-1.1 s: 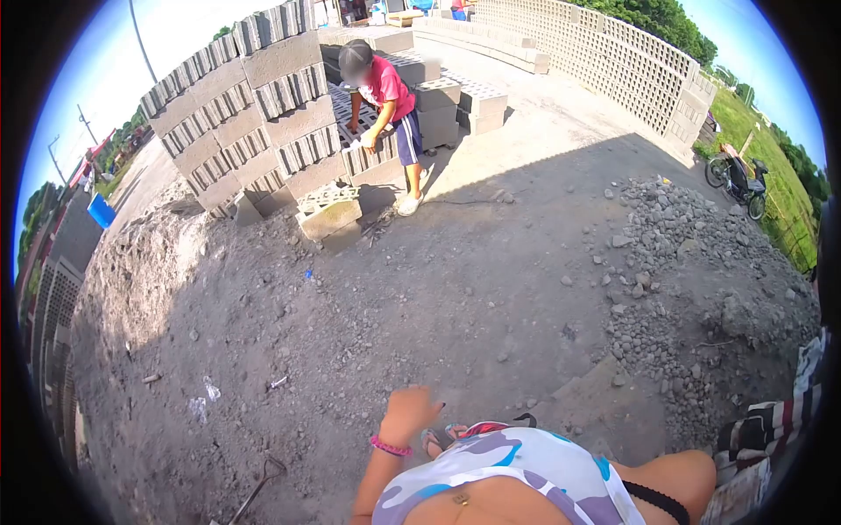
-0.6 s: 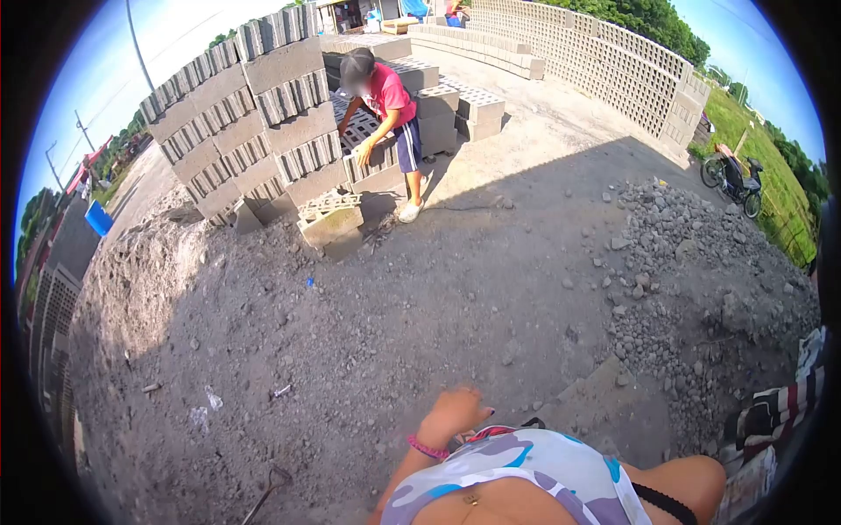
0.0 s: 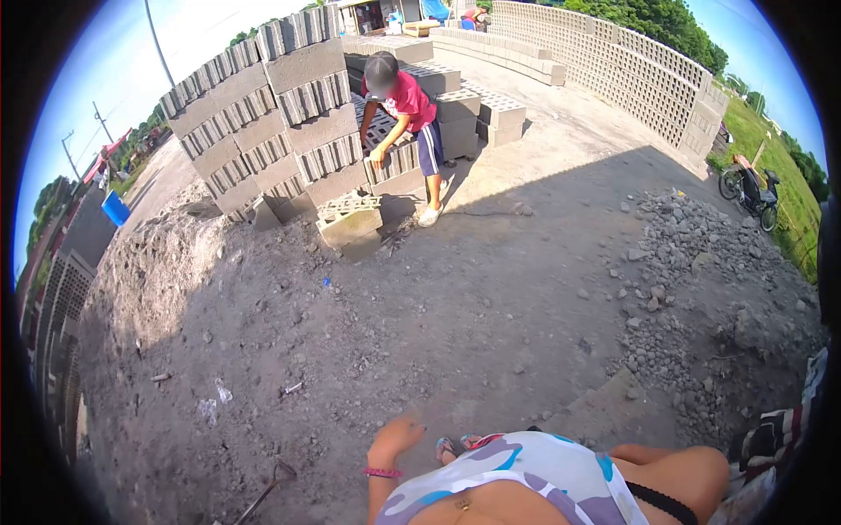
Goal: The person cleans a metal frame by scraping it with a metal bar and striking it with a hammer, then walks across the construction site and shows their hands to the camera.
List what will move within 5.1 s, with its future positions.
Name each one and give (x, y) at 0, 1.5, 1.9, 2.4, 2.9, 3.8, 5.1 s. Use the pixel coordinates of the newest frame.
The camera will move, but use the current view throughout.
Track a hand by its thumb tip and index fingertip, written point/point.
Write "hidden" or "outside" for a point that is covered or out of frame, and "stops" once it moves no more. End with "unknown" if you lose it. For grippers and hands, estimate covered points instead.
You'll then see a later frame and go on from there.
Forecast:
left hand: (422, 431)/(412, 428) (299, 510)/(278, 381) outside/(290, 392) (349, 515)/(316, 377) outside/(252, 424) unknown
right hand: (590, 469)/(589, 470) (486, 504)/(527, 390) (541, 512)/(595, 375) (581, 504)/(655, 358) (555, 507)/(596, 379) unknown

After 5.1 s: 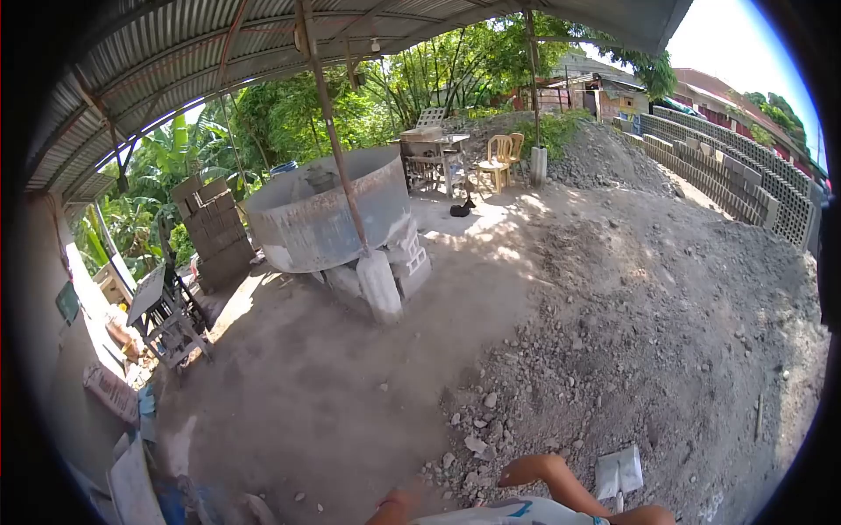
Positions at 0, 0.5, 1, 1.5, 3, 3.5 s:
left hand: (417, 488)/(410, 488) (398, 326)/(398, 331) (473, 260)/(475, 265) (465, 245)/(465, 250) (493, 158)/(496, 161) (524, 146)/(522, 148)
right hand: (501, 478)/(497, 468) (417, 293)/(422, 289) (477, 306)/(480, 315) (423, 300)/(423, 308) (526, 192)/(526, 194) (535, 148)/(536, 149)

